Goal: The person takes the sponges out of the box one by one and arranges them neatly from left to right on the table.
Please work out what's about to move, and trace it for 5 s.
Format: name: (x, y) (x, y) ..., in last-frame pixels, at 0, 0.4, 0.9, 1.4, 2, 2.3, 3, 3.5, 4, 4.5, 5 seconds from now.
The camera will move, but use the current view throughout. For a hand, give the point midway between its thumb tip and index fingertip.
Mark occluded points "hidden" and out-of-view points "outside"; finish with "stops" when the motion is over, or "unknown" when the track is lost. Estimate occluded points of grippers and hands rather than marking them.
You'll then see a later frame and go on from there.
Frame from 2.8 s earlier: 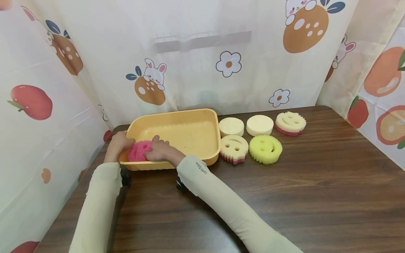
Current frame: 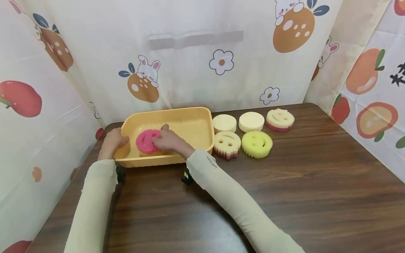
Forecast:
pink smiley-face sponge: (149, 142) (153, 139) (160, 137) (167, 133) (177, 128) (184, 125) (202, 118) (217, 117) (229, 116) (241, 116) (253, 115)
right hand: (156, 135) (160, 132) (166, 129) (173, 125) (183, 119) (191, 117) (208, 112) (225, 110) (237, 109) (251, 108) (264, 106)

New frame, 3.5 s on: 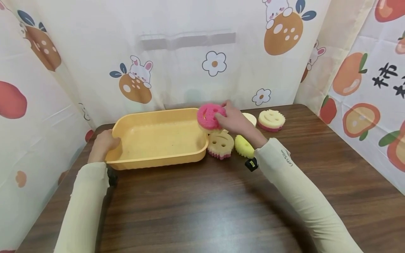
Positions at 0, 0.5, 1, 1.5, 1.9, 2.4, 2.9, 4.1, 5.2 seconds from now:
pink smiley-face sponge: (211, 117) (222, 116) (234, 116) (246, 115) (255, 117) (262, 118) (269, 122) (277, 131) (278, 137)
right hand: (219, 110) (230, 110) (244, 109) (256, 107) (266, 110) (274, 111) (281, 114) (290, 123) (290, 131)

